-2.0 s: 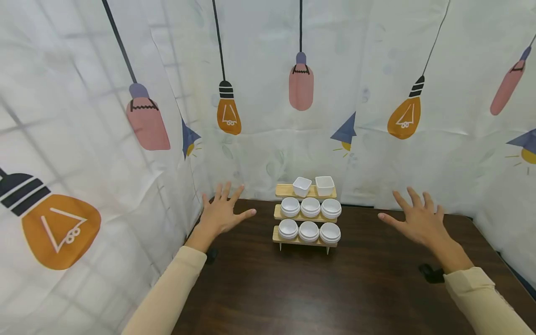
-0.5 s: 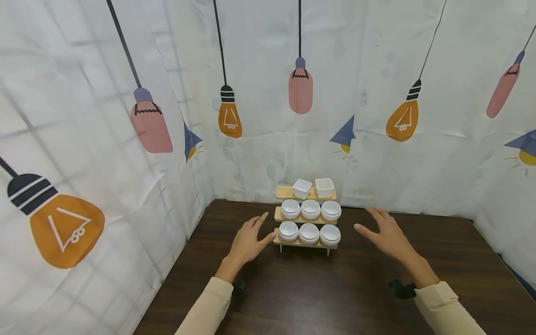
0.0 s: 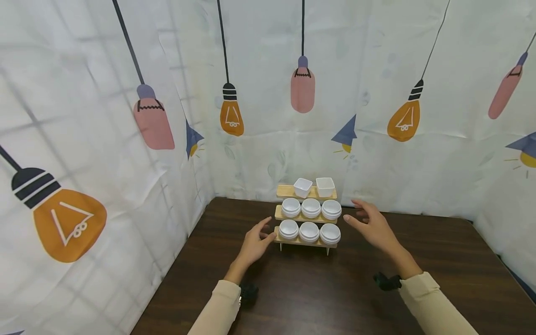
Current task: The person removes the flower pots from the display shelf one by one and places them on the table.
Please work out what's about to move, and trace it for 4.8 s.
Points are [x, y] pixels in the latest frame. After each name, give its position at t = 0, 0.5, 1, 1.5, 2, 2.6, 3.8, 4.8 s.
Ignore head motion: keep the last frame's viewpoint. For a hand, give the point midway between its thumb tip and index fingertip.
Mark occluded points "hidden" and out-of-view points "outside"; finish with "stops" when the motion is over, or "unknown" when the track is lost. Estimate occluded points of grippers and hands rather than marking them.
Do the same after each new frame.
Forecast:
small white square flower pot: [325, 186] [325, 186] [325, 186] [325, 186] [325, 186] [325, 185] [326, 185] [340, 188]
right hand: [342, 208] [337, 199] [332, 191] [328, 183] [322, 179] [318, 181] [318, 183] [332, 185]

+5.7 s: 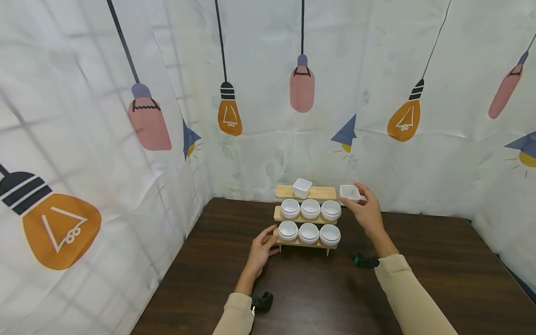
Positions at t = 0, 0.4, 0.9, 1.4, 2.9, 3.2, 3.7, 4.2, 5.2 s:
small white square flower pot: [349, 194] [353, 196] [354, 199] [355, 203] [358, 213] stops
right hand: [342, 190] [346, 194] [348, 196] [348, 200] [352, 211] stops

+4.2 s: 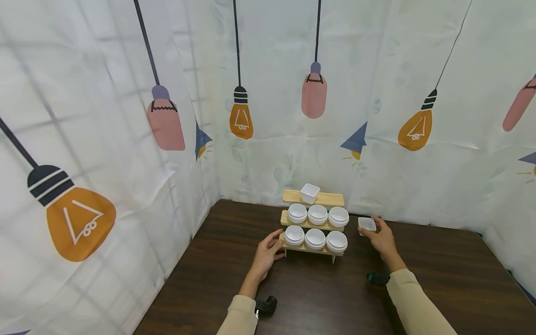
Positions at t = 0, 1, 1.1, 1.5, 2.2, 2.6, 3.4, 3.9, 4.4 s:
right hand: [361, 224] [360, 222] [360, 222] [360, 222] [360, 222] [360, 222] [363, 223] [370, 223] [361, 212]

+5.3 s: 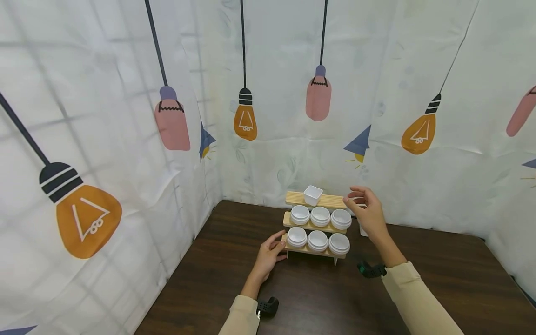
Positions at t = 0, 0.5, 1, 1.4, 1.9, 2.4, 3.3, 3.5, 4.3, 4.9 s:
small white square flower pot: [312, 195] [312, 195] [312, 195] [312, 195] [313, 195] [313, 194] [315, 193] [316, 193] [321, 188] [324, 189]
right hand: [341, 193] [330, 188] [319, 186] [314, 188] [309, 190] [309, 192] [309, 193] [311, 192] [315, 189] [320, 186]

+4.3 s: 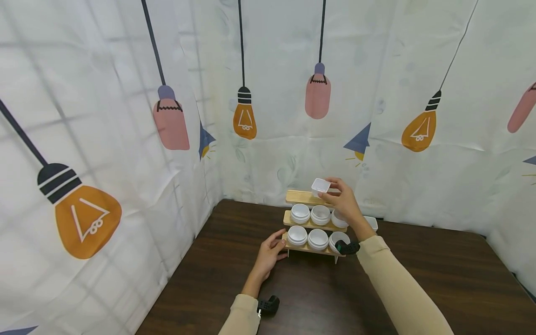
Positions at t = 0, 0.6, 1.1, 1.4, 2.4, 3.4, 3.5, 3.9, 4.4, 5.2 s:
small white square flower pot: [321, 187] [324, 187] [329, 189] [333, 189] [345, 192] [352, 197] [353, 198] [355, 200] [359, 204] [365, 209]
right hand: [315, 188] [320, 185] [325, 186] [328, 187] [342, 189] [349, 194] [350, 195] [352, 196] [356, 201] [362, 207]

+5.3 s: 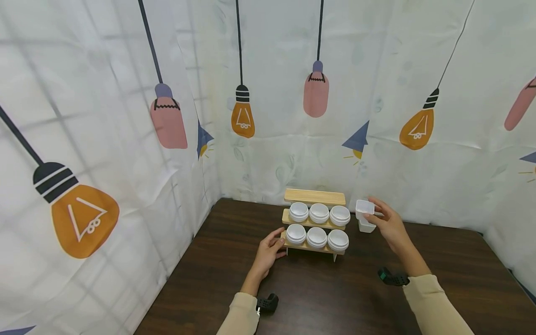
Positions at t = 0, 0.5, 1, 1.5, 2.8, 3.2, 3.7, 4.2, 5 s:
small white square flower pot: [364, 208] [369, 214] [377, 218] [381, 220] [391, 227] stops
right hand: [361, 206] [366, 211] [374, 215] [378, 217] [389, 225] stops

